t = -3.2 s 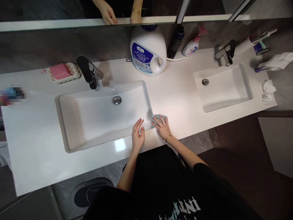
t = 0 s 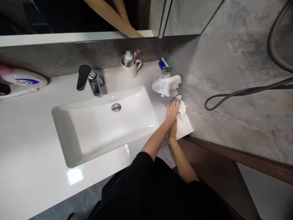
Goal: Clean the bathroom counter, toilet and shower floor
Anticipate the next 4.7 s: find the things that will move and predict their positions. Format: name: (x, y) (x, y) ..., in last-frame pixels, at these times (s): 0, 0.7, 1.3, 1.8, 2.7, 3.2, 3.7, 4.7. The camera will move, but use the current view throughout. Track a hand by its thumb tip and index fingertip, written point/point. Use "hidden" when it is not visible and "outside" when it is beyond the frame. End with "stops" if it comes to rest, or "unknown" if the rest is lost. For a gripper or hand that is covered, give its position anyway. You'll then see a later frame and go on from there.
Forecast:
gray-blue cleaning cloth: hidden (144, 107) (112, 109) (147, 109) (108, 143) (107, 151) (108, 110) (123, 140)
left hand: (178, 112)/(180, 101) (114, 116)/(113, 110) (86, 101)/(89, 95) (88, 124)/(91, 119) (39, 153)/(44, 146) (50, 150)/(55, 145) (99, 120)/(101, 116) (96, 122)/(99, 117)
right hand: (168, 122)/(166, 116) (144, 113)/(142, 106) (109, 104)/(108, 104) (145, 114)/(145, 114) (110, 144)/(107, 145) (107, 154)/(111, 157) (108, 103)/(113, 106) (127, 141)/(123, 144)

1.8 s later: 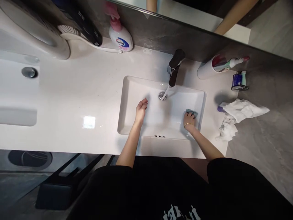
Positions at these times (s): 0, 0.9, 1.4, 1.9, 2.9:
gray-blue cleaning cloth: (191, 114) (146, 126) (145, 134) (160, 97) (157, 129)
left hand: (145, 105)/(146, 100) (115, 116)/(117, 111) (122, 118)/(124, 114) (151, 104)/(152, 100) (149, 105)/(152, 101)
right hand: (187, 118)/(184, 116) (148, 128)/(144, 126) (146, 137)/(146, 140) (164, 91)/(165, 96) (159, 132)/(155, 133)

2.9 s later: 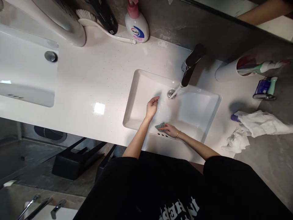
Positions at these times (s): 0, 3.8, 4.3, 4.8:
gray-blue cleaning cloth: (161, 126) hidden (168, 112) hidden

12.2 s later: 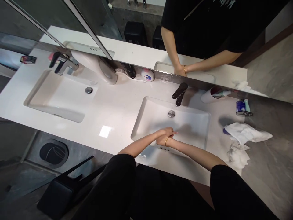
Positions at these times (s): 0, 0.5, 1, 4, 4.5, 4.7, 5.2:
gray-blue cleaning cloth: hidden (173, 120) hidden (214, 111) (182, 132) (183, 127) (186, 132)

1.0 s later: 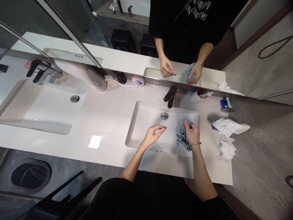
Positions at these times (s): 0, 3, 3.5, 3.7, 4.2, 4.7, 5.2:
gray-blue cleaning cloth: hidden (201, 110) (175, 132) (175, 127) (179, 132) (177, 130) (175, 138)
left hand: (166, 130)/(168, 130) (173, 125)/(174, 124) (175, 125)/(170, 127) (174, 129)/(164, 118) (180, 132)/(180, 129) (166, 109)/(165, 111) (180, 131)/(178, 131)

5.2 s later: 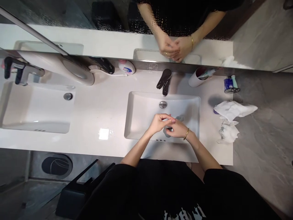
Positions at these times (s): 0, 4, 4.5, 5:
gray-blue cleaning cloth: (172, 127) (162, 104) (163, 103) (162, 101)
left hand: (175, 120)/(174, 121) (161, 98)/(162, 98) (159, 97)/(160, 99) (162, 95)/(158, 84)
right hand: (167, 129)/(167, 130) (162, 96)/(161, 99) (162, 97)/(162, 100) (163, 96)/(162, 97)

